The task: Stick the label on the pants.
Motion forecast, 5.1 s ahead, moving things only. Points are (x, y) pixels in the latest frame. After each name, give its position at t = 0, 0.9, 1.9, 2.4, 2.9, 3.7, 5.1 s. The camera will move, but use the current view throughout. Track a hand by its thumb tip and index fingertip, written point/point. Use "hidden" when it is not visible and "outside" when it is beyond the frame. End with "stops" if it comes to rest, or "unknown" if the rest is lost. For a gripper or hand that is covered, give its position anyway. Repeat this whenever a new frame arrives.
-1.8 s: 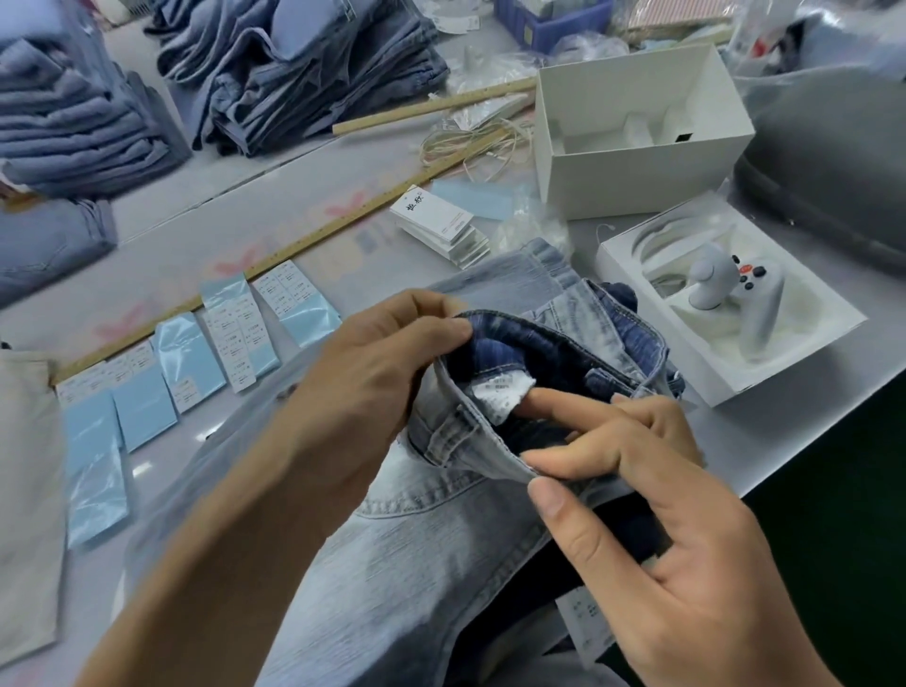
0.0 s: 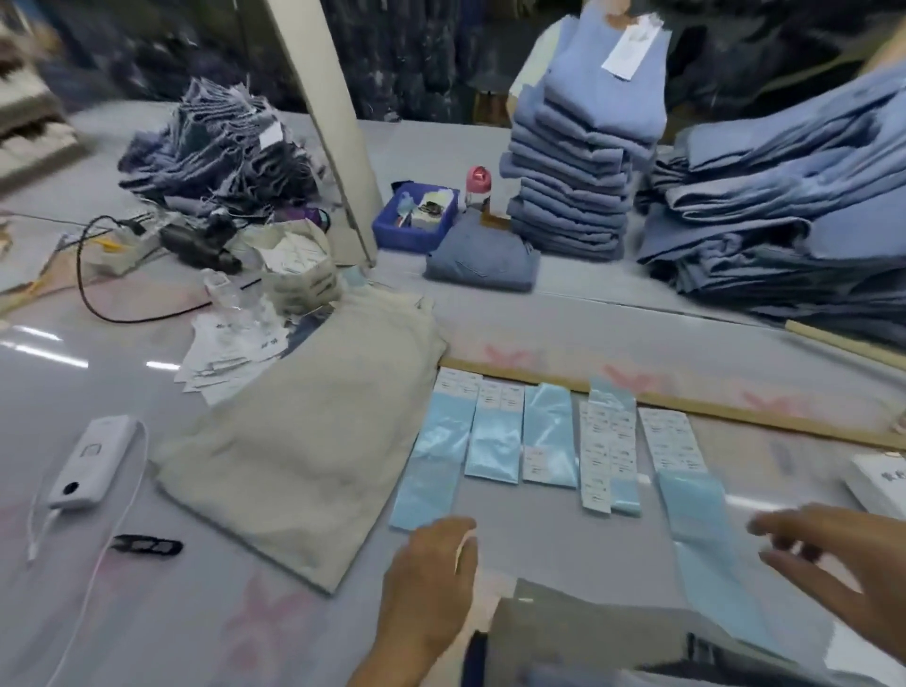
small white size sticker: (467, 384) (467, 380) (465, 380) (545, 337) (696, 399) outside outside
white paper hang tag: (885, 475) (885, 475) (885, 475) (885, 475) (885, 475) (885, 475) (899, 496)
left hand: (472, 539)/(477, 518) (448, 450)/(445, 427) (447, 447)/(446, 436) (448, 443)/(448, 424) (453, 426)/(451, 404) outside outside
right hand: (744, 539)/(721, 524) (458, 406)/(461, 393) (457, 399)/(460, 400) (556, 332)/(548, 335) unknown

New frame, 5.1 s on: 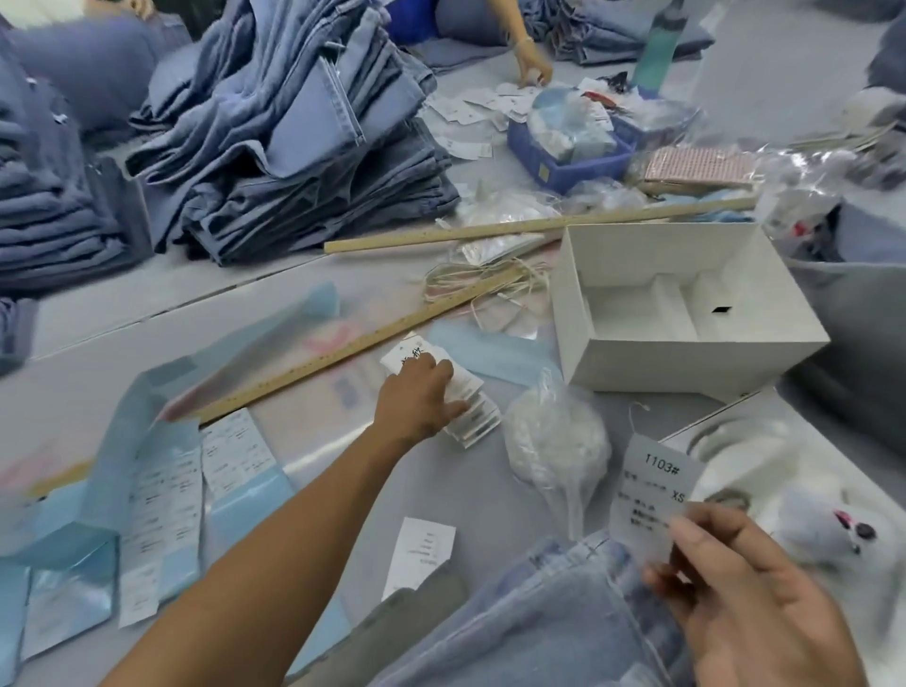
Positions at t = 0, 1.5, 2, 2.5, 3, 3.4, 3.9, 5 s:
small white size sticker: (654, 496) outside outside outside hidden hidden hidden hidden
white paper hang tag: (432, 368) outside outside outside hidden hidden hidden hidden
white tag string: (637, 415) (637, 415) (637, 415) (637, 415) hidden hidden hidden (559, 607)
right hand: (663, 519)/(672, 536) outside outside outside unknown

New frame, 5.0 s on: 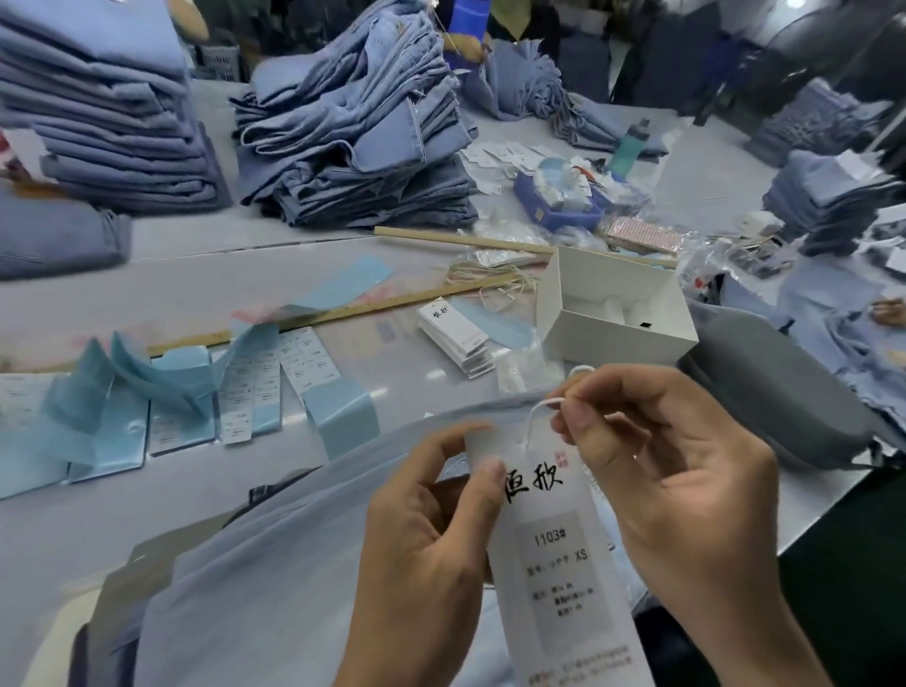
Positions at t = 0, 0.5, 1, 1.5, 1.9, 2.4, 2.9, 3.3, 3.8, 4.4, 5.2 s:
small white size sticker: (558, 571) (522, 604) (519, 599) (525, 603) (527, 577) (535, 613) (518, 579) (500, 586) (510, 578) (553, 580) hidden
white paper hang tag: (555, 559) (520, 593) (518, 591) (523, 594) (526, 577) (529, 601) (515, 575) (496, 587) (507, 586) (550, 584) (709, 552)
white tag string: (548, 401) (528, 406) (528, 424) (549, 448) (542, 464) (502, 495) (493, 483) (409, 498) (398, 507) (531, 491) (692, 432)
left hand: (503, 466)/(520, 437) (475, 472)/(493, 457) (470, 469)/(488, 451) (475, 473)/(495, 456) (453, 465)/(519, 464) (509, 506)/(523, 476) (464, 498)/(479, 489) (358, 496)/(367, 477) (349, 501)/(357, 486) (472, 475)/(475, 482) (596, 436)/(582, 427)
right hand: (566, 410)/(572, 403) (538, 416)/(539, 408) (540, 446)/(544, 433) (552, 460)/(557, 454) (543, 480)/(548, 475) (506, 503)/(512, 499) (511, 503)/(509, 495) (481, 519)/(475, 488) (472, 488)/(465, 481) (636, 506)/(616, 481) (734, 385)/(727, 386)

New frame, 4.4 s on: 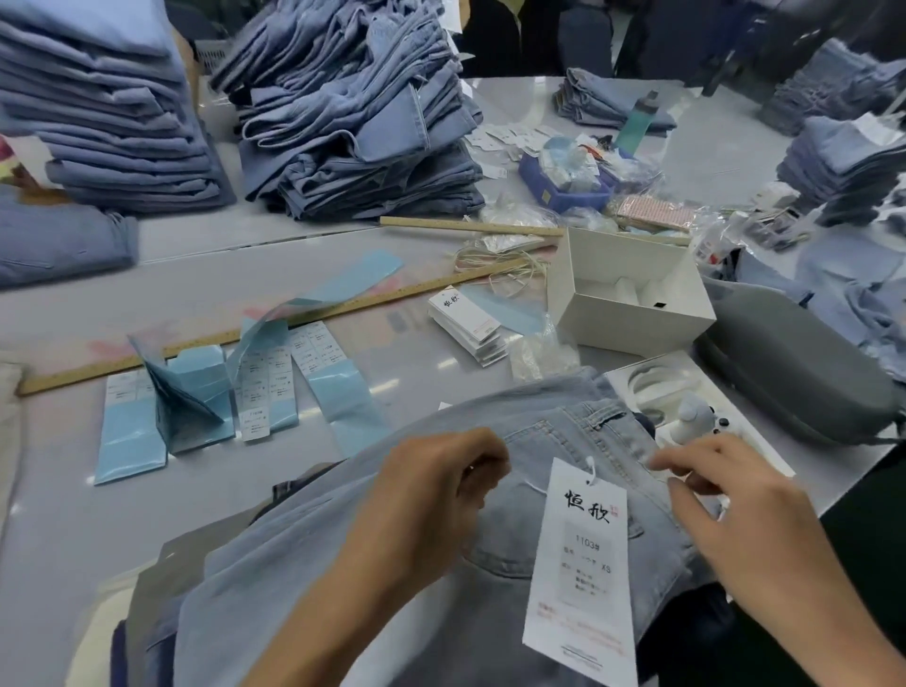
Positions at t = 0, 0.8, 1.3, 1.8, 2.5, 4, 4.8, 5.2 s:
small white size sticker: (586, 567) hidden hidden hidden hidden hidden (588, 412) (604, 452)
white paper hang tag: (583, 571) (745, 534) (810, 473) hidden hidden hidden (575, 417) (596, 455)
white tag string: (559, 479) (721, 413) (646, 396) (601, 409) (592, 418) (595, 391) (573, 380) (562, 375)
left hand: (497, 465)/(502, 471) (618, 421)/(604, 412) (621, 411)/(596, 423) (607, 408)/(614, 401) (593, 409)/(599, 415) (581, 372)/(573, 378) (535, 351)/(540, 364) (525, 339)/(534, 345)
right hand: (665, 490)/(644, 466) (765, 363)/(757, 365) (658, 388)/(660, 393) (604, 411)/(604, 405) (606, 412)/(599, 405) (640, 423)/(636, 400) (626, 443)/(617, 382) (655, 434)/(640, 428)

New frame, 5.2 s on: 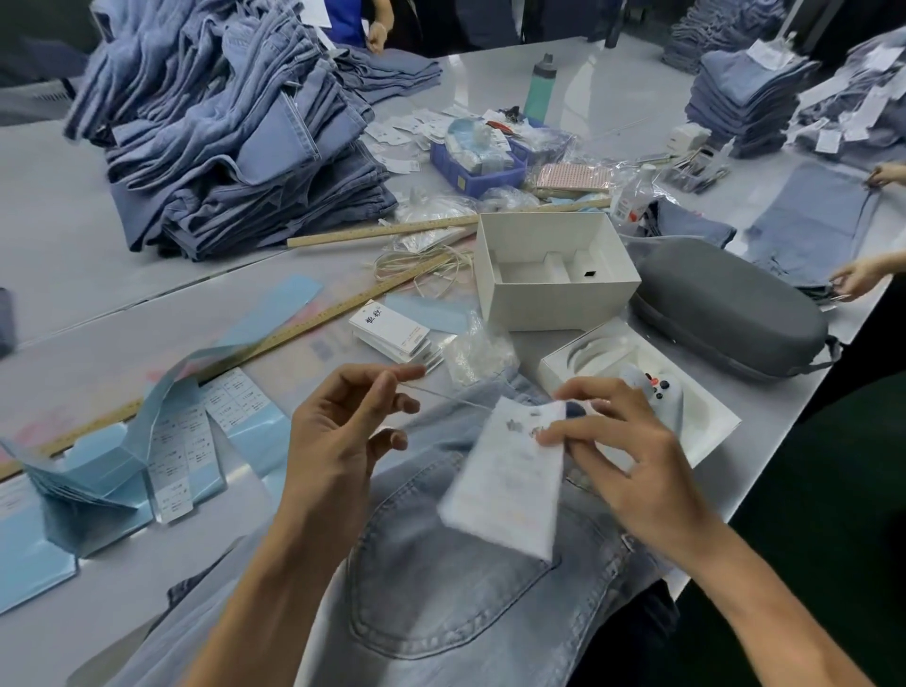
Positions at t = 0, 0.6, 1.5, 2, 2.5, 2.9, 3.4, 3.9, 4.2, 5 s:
small white size sticker: (507, 479) (529, 501) (531, 506) (533, 514) (534, 515) (536, 515) (529, 506) hidden hidden hidden
white paper hang tag: (507, 477) (529, 498) (529, 503) (533, 513) (534, 514) (535, 514) (527, 506) hidden hidden hidden
white tag string: (456, 398) (483, 385) (562, 403) (558, 402) (553, 406) (556, 417) (496, 435) hidden hidden hidden
long blue sticker backing strip: (146, 418) (146, 418) (146, 418) (146, 418) (146, 418) (146, 418) (146, 418) (146, 418) (121, 457) (74, 482)
left hand: (391, 378)/(401, 383) (461, 363)/(472, 350) (550, 390)/(560, 376) (540, 414)/(538, 383) (540, 416)/(532, 378) (551, 412)/(528, 388) (476, 428)/(474, 418) (128, 486)/(115, 448) (94, 498)/(79, 453) (34, 550)/(20, 538)
right hand: (563, 441)/(544, 440) (518, 426)/(524, 423) (576, 420)/(573, 399) (578, 416)/(573, 400) (560, 416)/(559, 402) (563, 424)/(558, 408) (506, 458)/(491, 432) (266, 389)/(275, 391) (173, 428)/(173, 427) (162, 411)/(146, 352)

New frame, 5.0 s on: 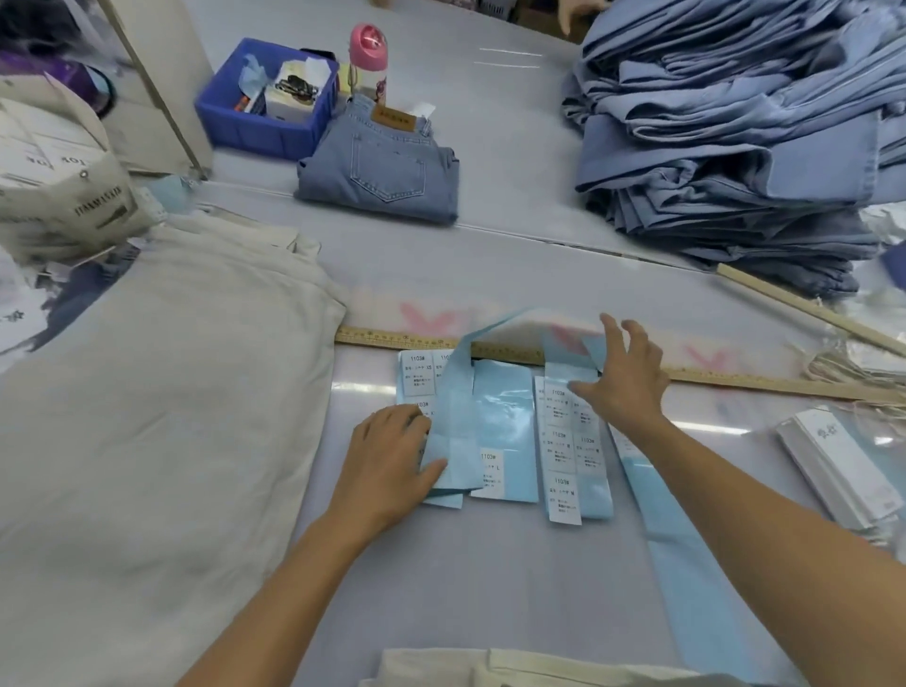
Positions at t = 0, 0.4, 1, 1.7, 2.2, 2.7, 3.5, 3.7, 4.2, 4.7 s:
long blue sticker backing strip: (456, 390) (440, 388) (434, 469) (428, 450) (425, 475) (424, 466) stops
long wooden ruler: (665, 374) (665, 374) (665, 374) (665, 374) (665, 374) (665, 374) (665, 374) (636, 367) (661, 357) (647, 382)
left hand: (444, 456)/(429, 428) (432, 458)/(422, 407) (413, 433)/(396, 388) (408, 390)/(415, 368) (418, 411)/(409, 377) (386, 398)/(387, 360) (372, 372)/(393, 334) (388, 340)/(389, 327) (385, 308)/(382, 304) (391, 369)/(386, 362)
right hand: (574, 384)/(605, 319) (538, 380)/(538, 380) (361, 585)/(406, 559) (371, 514)/(356, 501) (412, 525)/(395, 535) (405, 542)/(409, 491) (398, 542)/(398, 484) (400, 540)/(401, 483) (400, 540)/(400, 479) (402, 542)/(403, 492)

